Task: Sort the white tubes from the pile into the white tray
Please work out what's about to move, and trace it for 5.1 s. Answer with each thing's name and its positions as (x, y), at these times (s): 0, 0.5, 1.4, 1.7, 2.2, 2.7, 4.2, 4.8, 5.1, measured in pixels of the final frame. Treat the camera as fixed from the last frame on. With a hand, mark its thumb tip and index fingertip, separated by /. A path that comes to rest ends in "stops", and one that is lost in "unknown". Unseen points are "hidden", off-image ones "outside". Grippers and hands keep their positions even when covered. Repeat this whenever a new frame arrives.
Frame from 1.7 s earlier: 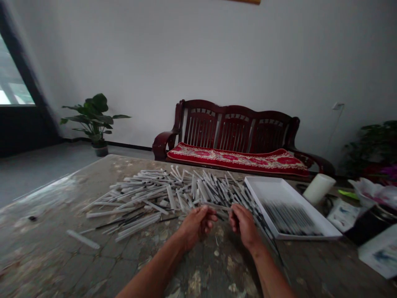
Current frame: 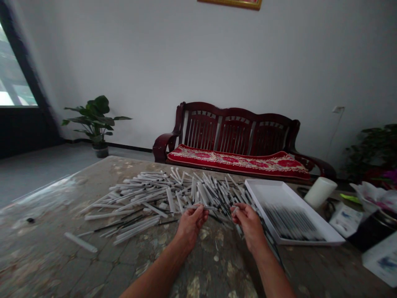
translucent white pen tube: (203, 208) (208, 210) (210, 212) (213, 215) (212, 222) (276, 204) hidden hidden hidden
translucent white pen tube: hidden hidden hidden hidden hidden hidden (201, 214) (191, 209) (191, 208)
left hand: (204, 206)/(201, 207) (205, 207)/(203, 208) (209, 209)/(206, 210) (214, 213)/(210, 213) (213, 222)/(217, 218) (209, 218)/(214, 214) (208, 213)/(209, 214) (194, 202)/(194, 207) (192, 202)/(191, 208)
right hand: (234, 208)/(235, 206) (223, 213)/(225, 210) (221, 215)/(219, 213) (220, 218)/(221, 218) (218, 213)/(214, 219) (271, 201)/(270, 204) (216, 219)/(215, 221) (222, 232)/(215, 229) (228, 231)/(221, 227)

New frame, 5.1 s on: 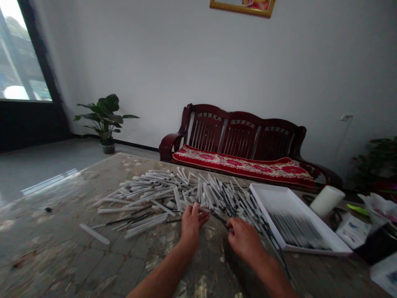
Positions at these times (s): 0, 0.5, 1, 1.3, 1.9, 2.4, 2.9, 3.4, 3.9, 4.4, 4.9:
translucent white pen tube: (198, 208) (198, 209) (200, 208) (205, 211) (201, 206) (202, 208) (205, 211) (208, 213) (210, 214) (211, 214) (214, 215)
left hand: (200, 202)/(198, 208) (197, 204)/(197, 209) (207, 204)/(205, 210) (208, 205)/(207, 211) (201, 204)/(203, 205) (204, 208)/(205, 208) (209, 208)/(208, 211) (211, 210)/(209, 211) (213, 210)/(210, 211) (214, 210)/(212, 212) (218, 212)/(215, 214)
right hand: (235, 233)/(227, 229) (234, 235)/(226, 231) (237, 232)/(228, 229) (229, 219)/(223, 218) (252, 207)/(250, 205) (261, 214)/(257, 214) (261, 217)/(255, 215) (226, 216)/(226, 214) (225, 216)/(225, 214) (228, 218)/(225, 215) (229, 218)/(226, 225)

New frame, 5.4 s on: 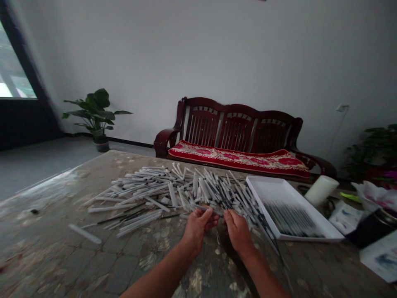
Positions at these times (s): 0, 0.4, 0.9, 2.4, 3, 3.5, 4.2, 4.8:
translucent white pen tube: (210, 212) (211, 212) (211, 212) (203, 206) (206, 206) (211, 208) (215, 211) (216, 213)
left hand: (213, 207)/(211, 210) (214, 208)/(211, 210) (213, 207)/(211, 211) (209, 205)/(206, 206) (208, 204)/(205, 205) (211, 205)/(208, 206) (215, 208)/(211, 208) (219, 216)/(218, 212)
right hand: (226, 211)/(224, 222) (227, 210)/(224, 223) (224, 212)/(223, 222) (253, 231)/(245, 229) (232, 216)/(226, 212) (230, 216)/(224, 213) (226, 217)/(223, 217) (227, 211)/(225, 213)

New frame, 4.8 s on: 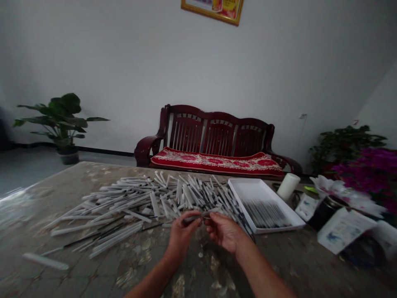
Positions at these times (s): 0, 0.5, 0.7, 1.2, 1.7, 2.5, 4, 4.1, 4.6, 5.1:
translucent white pen tube: (198, 217) (256, 200) (255, 208) (256, 213) hidden hidden hidden hidden hidden hidden
left hand: (201, 220)/(201, 216) (193, 218)/(195, 212) (190, 216)/(192, 211) (190, 217)/(193, 213) (188, 218)/(191, 214) (185, 215)/(187, 202) (177, 209)/(178, 210) (177, 209)/(178, 210) (182, 208)/(181, 212) (177, 209)/(179, 210)
right hand: (208, 214)/(207, 217) (250, 193)/(251, 199) (250, 203)/(253, 207) (253, 209)/(251, 208) (209, 203)/(207, 202) (198, 214)/(194, 214) (211, 225)/(208, 224) (209, 226)/(206, 227) (209, 221)/(205, 223) (209, 221)/(205, 223)

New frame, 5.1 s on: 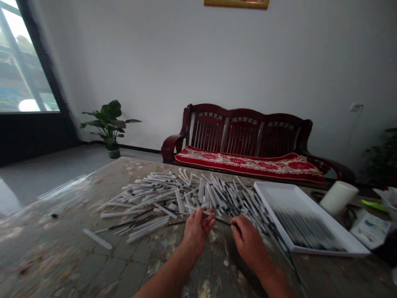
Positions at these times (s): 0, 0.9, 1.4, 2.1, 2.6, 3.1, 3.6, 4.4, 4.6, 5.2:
translucent white pen tube: (203, 212) (196, 206) (195, 207) (206, 209) (207, 212) (207, 212) (209, 213) (213, 215) stops
left hand: (201, 208)/(203, 210) (199, 204)/(199, 206) (198, 205)/(198, 207) (207, 208)/(206, 211) (209, 208)/(208, 211) (210, 209)/(208, 211) (213, 209)/(210, 212) (217, 212)/(214, 214) stops
right hand: (234, 226)/(230, 227) (229, 221)/(223, 216) (214, 211)/(213, 214) (225, 212)/(225, 210) (223, 212)/(223, 210) (226, 214)/(223, 212) (225, 214)/(224, 213) (230, 214)/(226, 224) (229, 215)/(227, 225) (228, 216)/(226, 222)

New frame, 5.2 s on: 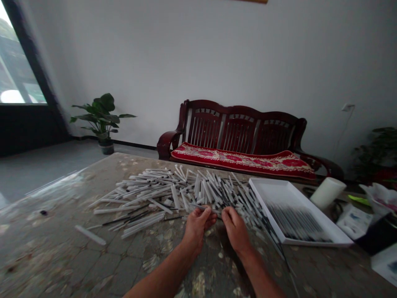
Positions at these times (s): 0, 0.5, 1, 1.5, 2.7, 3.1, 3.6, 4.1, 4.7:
translucent white pen tube: (208, 210) (209, 211) (213, 213) (218, 229) (210, 206) (210, 207) (214, 212) (217, 213) (292, 210)
left hand: (213, 208)/(210, 209) (213, 208)/(210, 210) (217, 210)/(213, 210) (221, 222)/(221, 232) (210, 203)/(206, 203) (211, 203)/(207, 205) (216, 207)/(212, 208) (220, 218)/(218, 210) (216, 213)/(214, 212)
right hand: (224, 211)/(221, 217) (224, 210)/(222, 220) (225, 210)/(223, 221) (233, 207)/(228, 210) (227, 211)/(221, 207) (223, 212)/(218, 208) (223, 216)/(220, 215) (227, 204)/(227, 208) (288, 202)/(287, 204)

